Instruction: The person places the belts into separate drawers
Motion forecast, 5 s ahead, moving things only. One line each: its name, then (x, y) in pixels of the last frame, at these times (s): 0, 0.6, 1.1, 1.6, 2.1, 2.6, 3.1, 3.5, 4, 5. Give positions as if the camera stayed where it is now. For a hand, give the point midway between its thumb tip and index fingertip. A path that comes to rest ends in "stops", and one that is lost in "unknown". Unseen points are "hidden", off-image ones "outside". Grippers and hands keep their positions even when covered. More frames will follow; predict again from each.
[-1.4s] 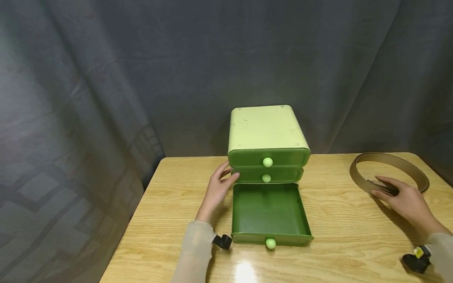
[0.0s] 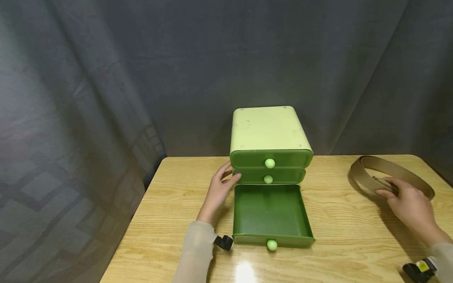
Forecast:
tan coiled belt: (391, 178) (377, 182) (363, 192) (352, 199) (346, 205) (331, 209) (304, 213) (286, 214) (276, 215) (271, 213)
right hand: (387, 186) (383, 191) (374, 200) (362, 210) (351, 217) (337, 228) (310, 232) (289, 231) (278, 229) (273, 226)

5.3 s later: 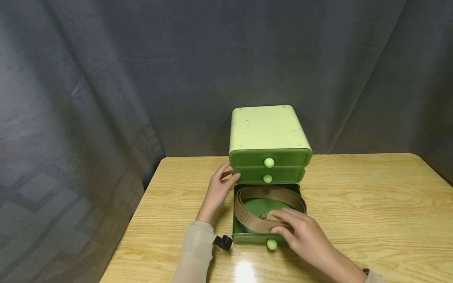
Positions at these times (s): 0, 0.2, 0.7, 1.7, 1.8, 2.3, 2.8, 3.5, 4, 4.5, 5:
right hand: (273, 224) (272, 223) (271, 223) (271, 225) (270, 225) (269, 227) (269, 232) (269, 231) (270, 225) (269, 230) (276, 240)

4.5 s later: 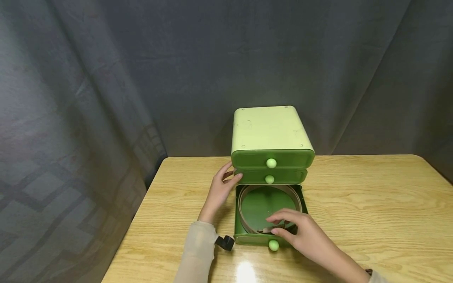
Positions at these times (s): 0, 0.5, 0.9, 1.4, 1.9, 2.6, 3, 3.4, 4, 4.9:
right hand: (271, 230) (279, 241) (281, 252) (281, 258) (278, 258) (273, 254) (272, 252) (272, 251) (273, 247) (273, 241)

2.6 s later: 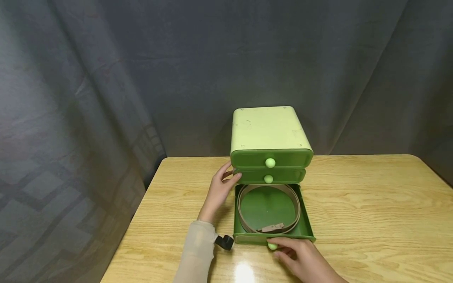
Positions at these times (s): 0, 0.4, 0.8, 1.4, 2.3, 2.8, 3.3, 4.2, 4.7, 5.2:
green drawer with round knob: (272, 216) (272, 216) (272, 216) (272, 215) (271, 212) (271, 210) (271, 208) (270, 204) stops
right hand: (272, 253) (271, 251) (271, 249) (272, 246) (272, 240) (272, 235) (270, 231) (270, 224) (269, 220) (270, 215)

